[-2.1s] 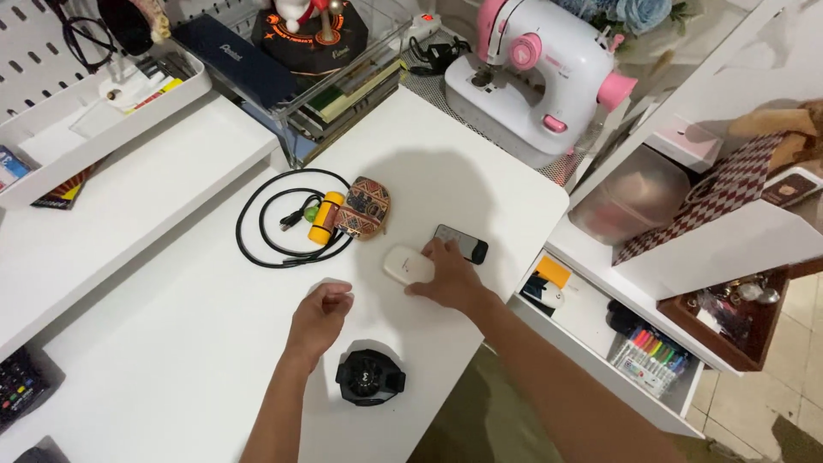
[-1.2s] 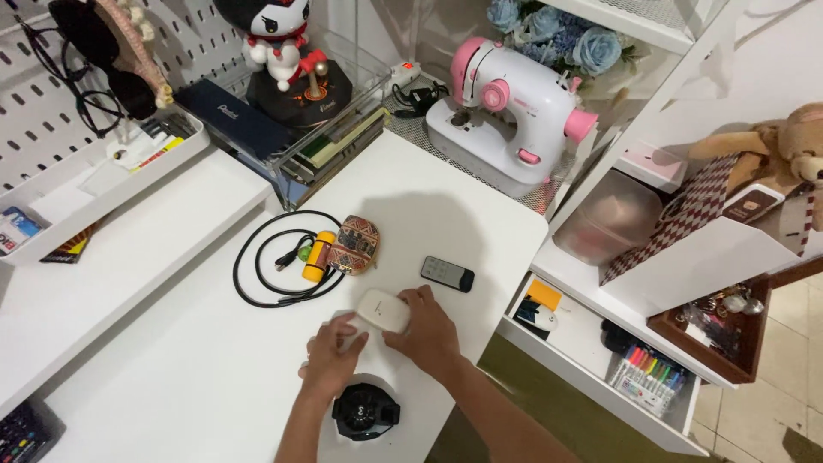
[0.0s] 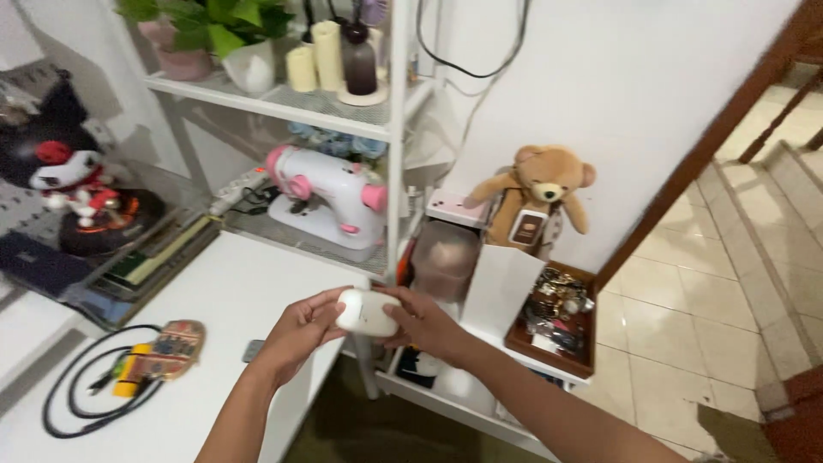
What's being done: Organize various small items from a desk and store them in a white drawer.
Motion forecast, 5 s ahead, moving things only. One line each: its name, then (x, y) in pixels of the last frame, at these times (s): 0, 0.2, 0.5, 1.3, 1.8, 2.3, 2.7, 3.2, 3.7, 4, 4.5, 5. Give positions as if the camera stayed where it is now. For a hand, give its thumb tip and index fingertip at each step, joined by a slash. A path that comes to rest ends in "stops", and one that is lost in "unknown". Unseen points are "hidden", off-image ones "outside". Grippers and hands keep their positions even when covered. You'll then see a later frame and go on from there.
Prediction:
white rounded case: (368, 313) (423, 301) (462, 321) (461, 380) (471, 347) (464, 337) (464, 340) (458, 371) (419, 373) (415, 375) (407, 380) (407, 380)
left hand: (341, 304)/(354, 293) (405, 296)/(409, 282) (452, 311)/(452, 314) (420, 363)/(420, 360) (435, 342)/(433, 332) (434, 334)/(432, 328) (435, 332)/(433, 328) (415, 334)/(415, 330) (401, 344)/(405, 339) stops
right hand: (386, 307)/(376, 295) (451, 295)/(438, 289) (491, 312)/(481, 315) (466, 366)/(462, 377) (467, 339)/(475, 346) (461, 331)/(470, 330) (462, 334)/(469, 338) (465, 359)/(467, 358) (428, 356)/(430, 353) (425, 358)/(426, 355) (446, 353)/(457, 346) (442, 358)/(453, 347)

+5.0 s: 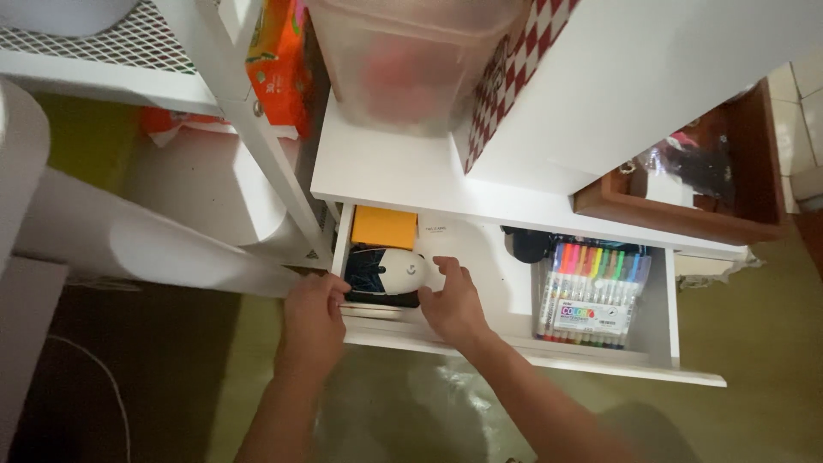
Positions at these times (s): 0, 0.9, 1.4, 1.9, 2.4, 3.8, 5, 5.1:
small grey remote control: hidden outside outside outside outside outside (507, 357) (494, 334)
right hand: (423, 291)/(439, 261) (172, 386)/(198, 295) unknown

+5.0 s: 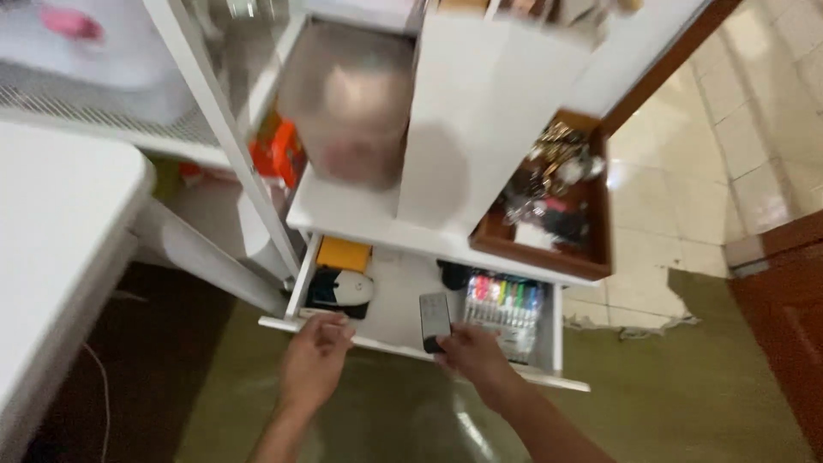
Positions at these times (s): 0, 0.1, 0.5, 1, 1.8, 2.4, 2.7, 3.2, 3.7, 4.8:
small grey remote control: (435, 322) (429, 307) (424, 267) (406, 247) (398, 243) (378, 255) stops
left hand: (349, 334)/(343, 321) (353, 322)/(345, 308) (355, 282)/(361, 268) (366, 276)/(363, 263) (364, 280)/(359, 265) (350, 270)/(347, 263) (331, 252)/(332, 250) (176, 187)/(178, 193) unknown
right hand: (443, 339)/(443, 334) (440, 325)/(436, 319) (429, 281)/(430, 280) (413, 264)/(415, 258) (405, 263)/(407, 246) (411, 288)/(404, 281) (387, 284)/(377, 284) (333, 236)/(306, 242) (109, 437)/outside outside

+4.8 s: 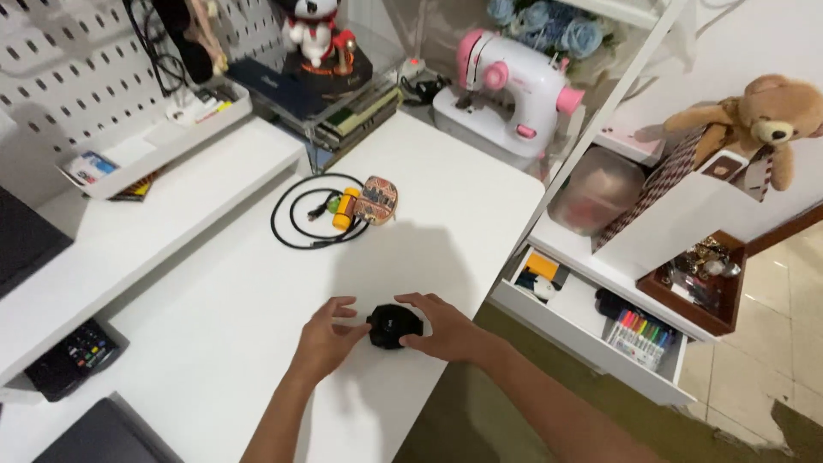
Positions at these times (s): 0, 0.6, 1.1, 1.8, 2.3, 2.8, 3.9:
round black gadget: (393, 325) (394, 325) (422, 319) (584, 256) (646, 250) (649, 308) (582, 322)
left hand: (366, 326)/(351, 301) (382, 338)/(369, 320) (425, 310)/(417, 298) (664, 258)/(646, 220) (741, 235)/(698, 215) (643, 252)/(622, 244) (572, 284)/(571, 275)
right hand: (404, 344)/(398, 300) (388, 344)/(403, 310) (441, 330)/(436, 315) (687, 262)/(654, 259) (753, 240)/(715, 251) (722, 284)/(693, 291) (603, 304)/(603, 311)

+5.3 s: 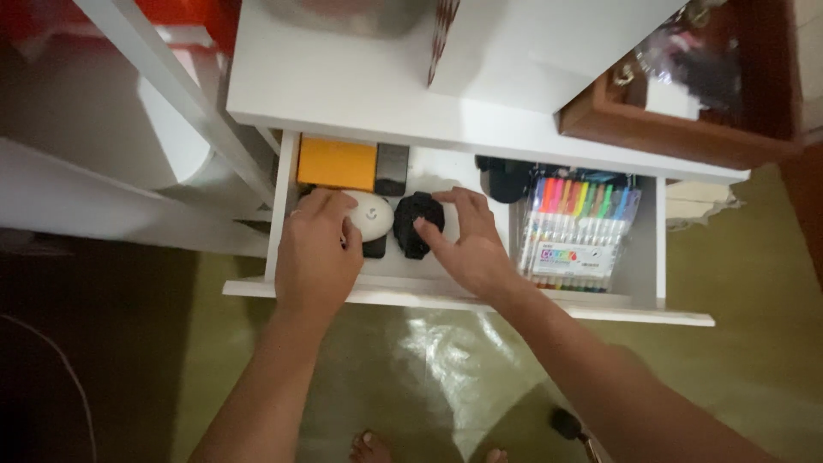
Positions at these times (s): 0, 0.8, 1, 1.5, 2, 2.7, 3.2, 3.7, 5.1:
round black gadget: (418, 224) (383, 214) stops
right hand: (420, 227)/(440, 196) (405, 235)/(382, 195) unknown

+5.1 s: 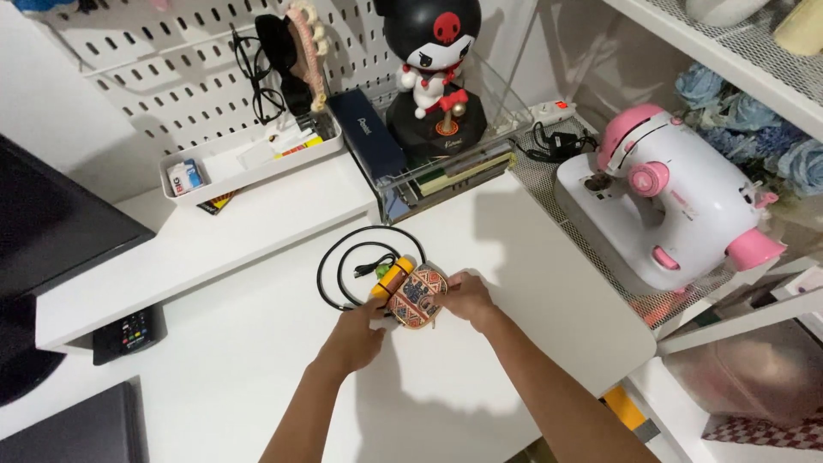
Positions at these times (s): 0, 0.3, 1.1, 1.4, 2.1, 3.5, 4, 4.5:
patterned coin pouch: (418, 297) (415, 304) (506, 303) (663, 424) outside outside outside outside
left hand: (378, 333)/(383, 301) (383, 320)/(382, 298) (529, 353)/(534, 343) outside outside outside outside outside
right hand: (429, 302)/(445, 289) (428, 303)/(435, 295) (554, 361)/(543, 342) outside outside outside outside outside

